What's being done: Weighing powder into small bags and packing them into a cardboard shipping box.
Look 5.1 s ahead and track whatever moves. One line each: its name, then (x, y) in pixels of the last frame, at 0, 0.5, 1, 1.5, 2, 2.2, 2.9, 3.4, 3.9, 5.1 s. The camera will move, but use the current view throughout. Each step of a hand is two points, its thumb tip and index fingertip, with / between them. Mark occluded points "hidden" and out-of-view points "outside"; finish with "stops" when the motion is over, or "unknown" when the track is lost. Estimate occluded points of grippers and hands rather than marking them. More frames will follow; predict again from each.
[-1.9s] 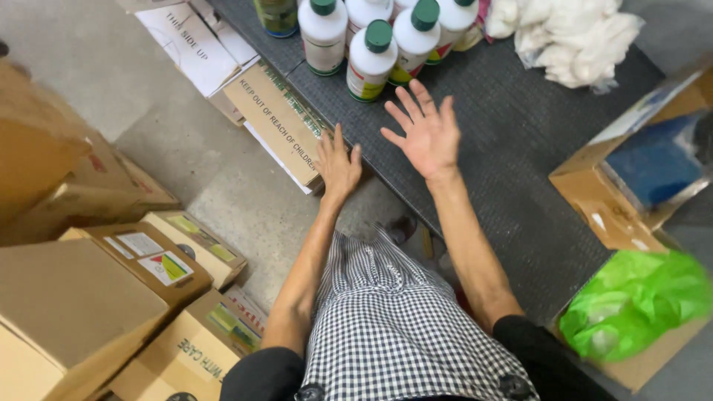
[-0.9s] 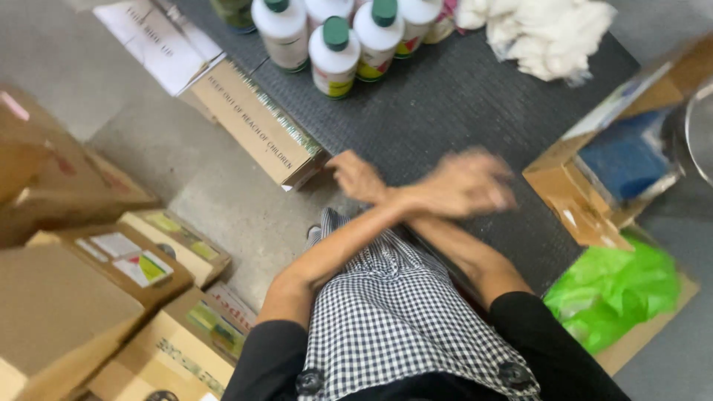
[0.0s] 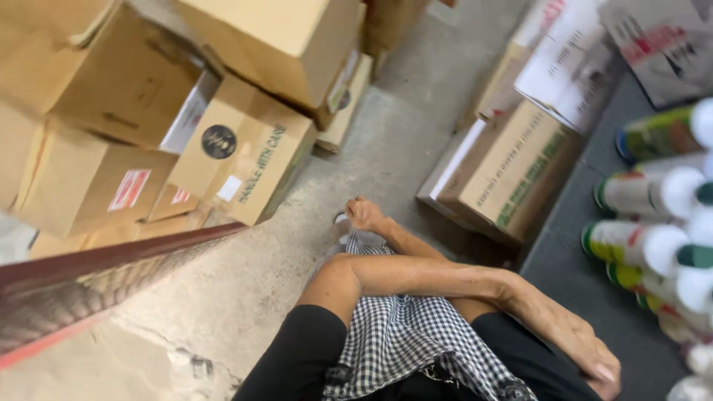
plain beige closed cardboard box: (278, 39) (278, 39) (278, 39) (278, 39) (278, 39) (278, 39) (278, 39) (253, 9) (260, 21) (178, 181)
left hand: (607, 368)/(584, 385) (331, 121)/(349, 126) (274, 137)/(284, 138) (192, 127)/(204, 130) (59, 94)/(35, 109) (47, 98)/(17, 106) (220, 139)/(220, 136) (177, 94)/(186, 94) (227, 62)/(203, 70) (162, 231)/(144, 246)
right hand: (349, 212)/(350, 210) (334, 195)/(330, 186) (243, 166)/(246, 156) (152, 102)/(169, 99) outside (109, 20)/outside outside (196, 29)/outside outside (239, 152)/(239, 131)

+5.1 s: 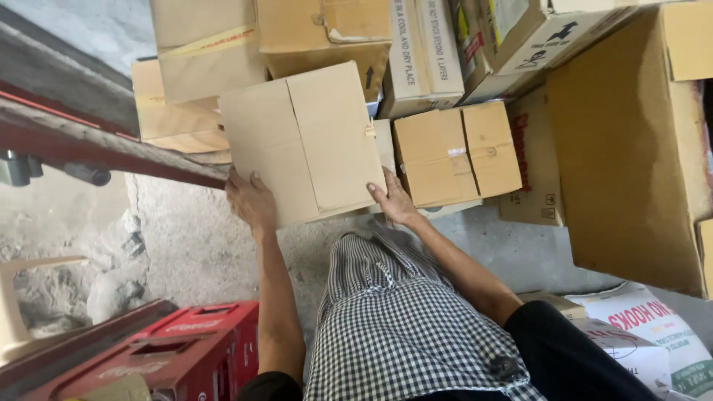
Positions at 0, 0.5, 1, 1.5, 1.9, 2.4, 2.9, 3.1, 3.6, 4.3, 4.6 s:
plain beige closed cardboard box: (303, 145) (281, 145) (279, 153) stops
cardboard shipping box with loose flaps and printed label: (540, 39) (540, 39) outside outside outside outside (464, 42) (463, 59) outside (321, 224) (258, 400)
left hand: (259, 176)/(234, 169) (376, 148)/(373, 133) (443, 88)/(443, 83) outside outside (450, 82)/(441, 78) (404, 114)/(386, 96) (404, 141)/(375, 138) (455, 94)/(438, 65) (379, 369)/(318, 385) outside
right hand: (369, 186)/(383, 166) (474, 75)/(483, 74) (529, 3)/(520, 24) outside outside outside (503, 109)/(520, 94) (505, 111)/(504, 109) (571, 83)/(567, 76) (445, 164)/(419, 129) (364, 251)/(327, 236)

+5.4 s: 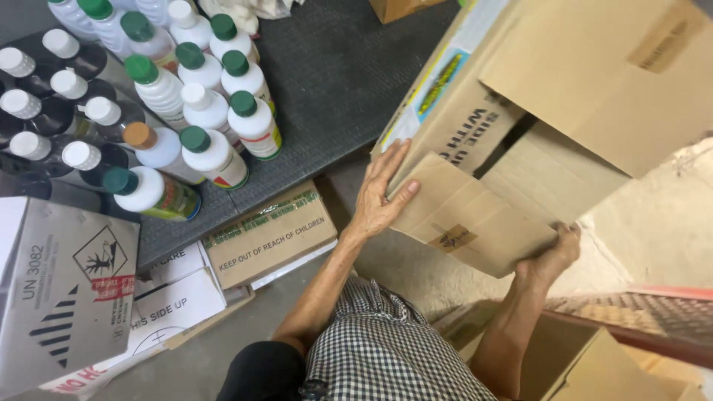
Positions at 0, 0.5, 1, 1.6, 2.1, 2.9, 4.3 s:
cardboard shipping box with loose flaps and printed label: (529, 134) (372, 45) (345, 31) (357, 34) (377, 56) (398, 69) (401, 77)
left hand: (419, 187)/(407, 145) (339, 108)/(301, 91) (302, 77)/(279, 66) (338, 82)/(318, 65) (338, 105)/(325, 91) (414, 132)/(398, 132) (351, 106)/(344, 114)
right hand: (562, 229)/(562, 221) (457, 62)/(454, 59) (394, 25)/(405, 19) (399, 26)/(409, 10) (441, 82)/(436, 62) (437, 126)/(439, 114) (444, 109)/(455, 113)

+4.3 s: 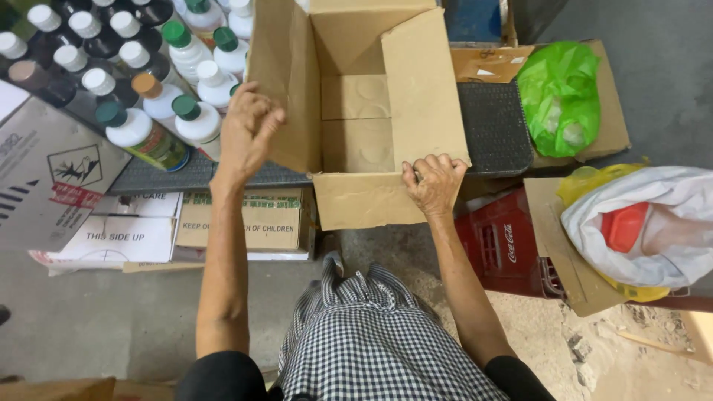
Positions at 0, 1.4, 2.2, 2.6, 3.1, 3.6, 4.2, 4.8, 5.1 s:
cardboard shipping box with loose flaps and printed label: (359, 111) (367, 115) (401, 135) (427, 143) (448, 149) (437, 166) (427, 126) (416, 104) (412, 101)
left hand: (279, 113)/(275, 118) (257, 190)/(257, 178) (299, 202)/(290, 184) (386, 193)/(365, 189) (436, 225)/(417, 219) (347, 148)/(330, 125) (333, 125)/(327, 114) (324, 110)/(314, 90) (319, 114)/(308, 102)
right hand: (405, 164)/(416, 173) (523, 70)/(514, 47) (502, 163)/(509, 148) (538, 148)/(548, 137) (499, 208)/(555, 196) (524, 218)/(543, 195) (513, 114)/(527, 89) (515, 72)/(516, 58) (364, 155)/(376, 123)

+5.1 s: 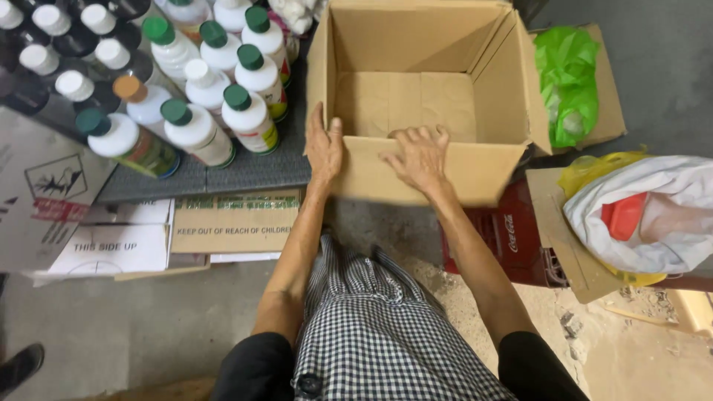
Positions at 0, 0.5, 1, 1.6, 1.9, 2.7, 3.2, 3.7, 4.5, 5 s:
cardboard shipping box with loose flaps and printed label: (421, 95) (424, 104) (460, 130) (497, 88) (494, 83) (497, 83) (481, 80) stops
small knotted bag of white powder: hidden hidden hidden hidden hidden outside outside outside outside (504, 92)
left hand: (329, 116)/(316, 103) (403, 188)/(386, 156) (364, 167)/(362, 156) (429, 133)/(398, 120) (413, 118)/(393, 110) (399, 107)/(388, 107) outside outside outside outside
right hand: (380, 159)/(392, 125) (392, 152)/(407, 138) (430, 203)/(447, 193) (483, 123)/(484, 131) (492, 114)/(486, 123) (412, 14)/(413, 4) outside outside outside (524, 50)/(527, 46)

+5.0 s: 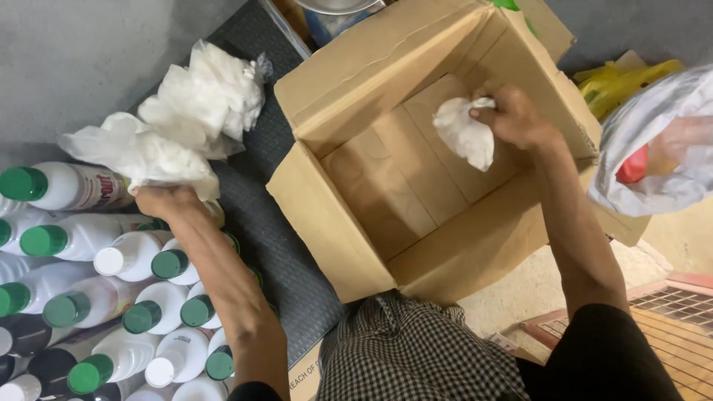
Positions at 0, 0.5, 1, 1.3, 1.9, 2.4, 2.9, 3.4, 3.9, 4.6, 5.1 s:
small knotted bag of white powder: (465, 131) (446, 110) stops
small knotted bag of white powder: (156, 159) (225, 118) (440, 158) (469, 160) (481, 157) (485, 140) (481, 149) (469, 154) stops
left hand: (131, 183)/(140, 152) (193, 147)/(198, 126) (436, 115)/(443, 113) (464, 132)/(467, 124) (465, 131)/(445, 132) (453, 136)/(437, 121) (322, 148)/(310, 114) (287, 169)/(278, 139) (229, 156)/(222, 143) (145, 140)/(128, 127) (130, 150)/(115, 139)
right hand: (473, 110)/(473, 103) (481, 86)/(492, 65) (462, 156)/(455, 108) (490, 165)/(470, 143) (519, 148)/(517, 134) (510, 131)/(519, 114) (479, 130)/(478, 111) (235, 76)/(229, 59) (241, 65)/(246, 66) (235, 84)/(241, 73) (234, 73)/(234, 70)

